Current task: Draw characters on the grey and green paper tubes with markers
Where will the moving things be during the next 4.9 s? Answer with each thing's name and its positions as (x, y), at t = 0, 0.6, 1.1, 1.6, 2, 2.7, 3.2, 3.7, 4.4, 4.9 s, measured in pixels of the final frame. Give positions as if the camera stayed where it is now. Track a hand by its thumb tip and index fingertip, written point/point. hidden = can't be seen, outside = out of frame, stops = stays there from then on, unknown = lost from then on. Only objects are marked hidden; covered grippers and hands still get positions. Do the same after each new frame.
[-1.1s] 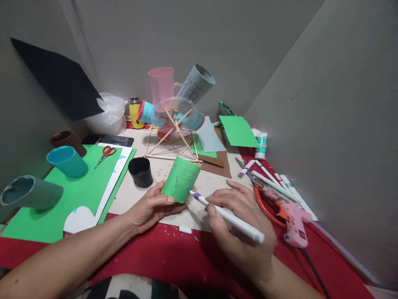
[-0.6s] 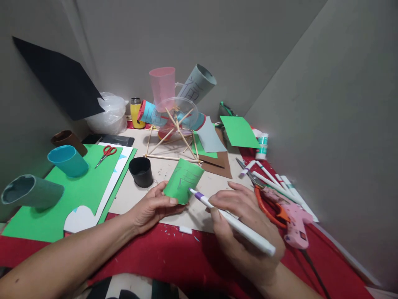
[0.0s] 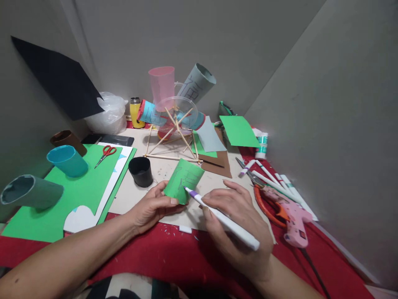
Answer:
green paper tube: (184, 182) (181, 180) (182, 180) (184, 182) (184, 182) (181, 178) (185, 183) (186, 183) (184, 183) (188, 190)
white marker with purple band: (221, 218) (229, 216) (222, 219) (214, 224) (217, 224) (224, 219) (235, 216) (237, 217) (257, 204) (226, 190)
left hand: (180, 202)/(179, 185) (177, 200)/(177, 184) (178, 201)/(178, 184) (180, 203)/(180, 186) (180, 202)/(180, 185) (175, 198)/(179, 185) (176, 204)/(182, 187) (176, 204)/(182, 187) (174, 202)/(180, 186) (186, 217)/(179, 181)
right hand: (208, 208)/(202, 206) (212, 205)/(209, 206) (210, 210)/(202, 209) (204, 214)/(196, 213) (205, 213)/(198, 214) (209, 210)/(205, 210) (216, 206)/(212, 203) (218, 204)/(215, 203) (234, 197)/(241, 176) (213, 190)/(210, 171)

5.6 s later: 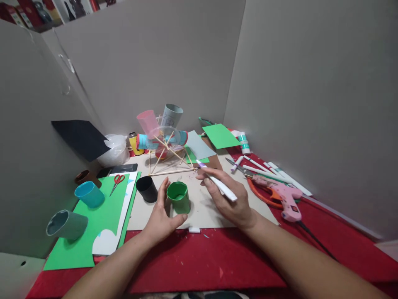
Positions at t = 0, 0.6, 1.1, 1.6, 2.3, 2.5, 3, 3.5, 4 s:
green paper tube: (178, 198) (210, 217) (211, 214) (154, 200) (148, 200) stops
white marker with purple band: (217, 181) (218, 179) (221, 173) (217, 174) (211, 180) (206, 183) (211, 181) (208, 186) (201, 194)
small white marker cap: (194, 229) (194, 229) (194, 229) (194, 229) (195, 231) (192, 222) (183, 200) (183, 201) (179, 205)
left hand: (186, 215)/(169, 179) (199, 232)/(206, 215) (194, 213)/(201, 209) (140, 199)/(148, 194) (194, 237)/(194, 235) (196, 237)/(195, 239) (187, 201)/(185, 202) (183, 201)/(184, 202) (180, 199)/(186, 203)
right hand: (205, 181)/(201, 169) (207, 178)/(201, 173) (209, 170)/(204, 167) (204, 171)/(203, 172) (201, 176)/(206, 179) (198, 178)/(202, 181) (209, 169)/(209, 180) (204, 176)/(206, 186) (194, 188)/(197, 197)

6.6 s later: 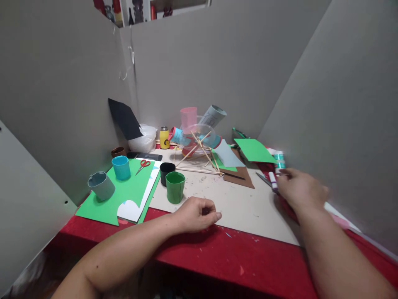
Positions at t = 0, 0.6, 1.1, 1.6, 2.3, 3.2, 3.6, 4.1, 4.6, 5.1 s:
green paper tube: (175, 187) (175, 187) (175, 187) (175, 187) (175, 187) (175, 187) (175, 187) (176, 187) (157, 174) (140, 175)
left hand: (220, 216)/(212, 221) (211, 218)/(219, 217) (221, 221)/(213, 225) (221, 219)/(208, 223) (217, 224)/(221, 228) (233, 235)/(215, 237) (223, 281)/(217, 278) (176, 193)/(177, 188) (152, 171)/(151, 175) (143, 169)/(140, 173)

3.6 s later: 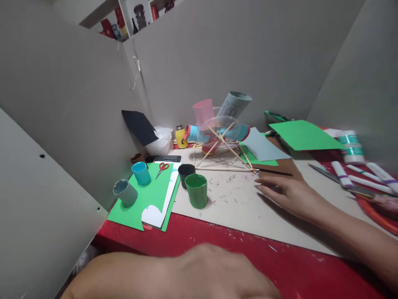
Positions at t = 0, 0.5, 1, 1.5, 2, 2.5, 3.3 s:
green paper tube: (197, 190) (198, 191) (175, 178) (158, 181) (153, 178) stops
left hand: outside (197, 198)/(199, 192) (168, 176)/(168, 180) (160, 174)/(158, 178) (185, 182)/(184, 182) (247, 183)/(249, 176) (235, 168)/(235, 170)
right hand: (257, 185)/(253, 184) (258, 188)/(252, 186) (254, 192)/(246, 190) (253, 194)/(249, 197) (254, 197)/(247, 196) (269, 171)/(270, 174) (274, 156)/(276, 149)

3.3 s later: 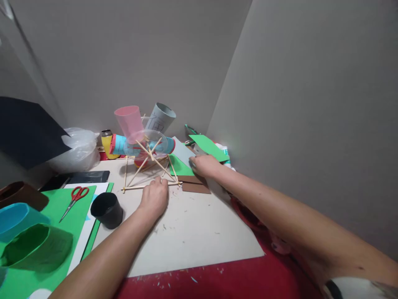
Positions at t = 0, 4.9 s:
left hand: (163, 187)/(164, 188) (50, 107)/(40, 103)

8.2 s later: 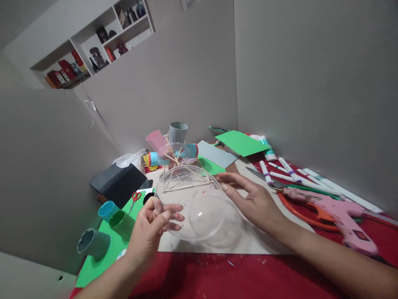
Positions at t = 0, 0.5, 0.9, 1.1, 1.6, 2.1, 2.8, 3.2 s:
clear round plastic lid: (190, 203) (208, 217) (210, 218) (210, 216) (207, 224) (205, 227) stops
clear round plastic lid: (194, 198) (211, 214) (212, 216) (212, 214) (209, 223) (207, 226) stops
left hand: (173, 211)/(160, 215) (185, 239)/(192, 249) (189, 245)/(190, 245) (190, 242)/(195, 246) (183, 224)/(175, 199) (197, 228)/(196, 224) (195, 228)/(195, 221) (195, 227)/(194, 217)
right hand: (220, 185)/(217, 180) (228, 188)/(207, 201) (218, 206)/(205, 202) (217, 206)/(205, 201) (210, 213)/(200, 207) (211, 219)/(199, 212) (209, 219)/(196, 210) (205, 219)/(199, 213)

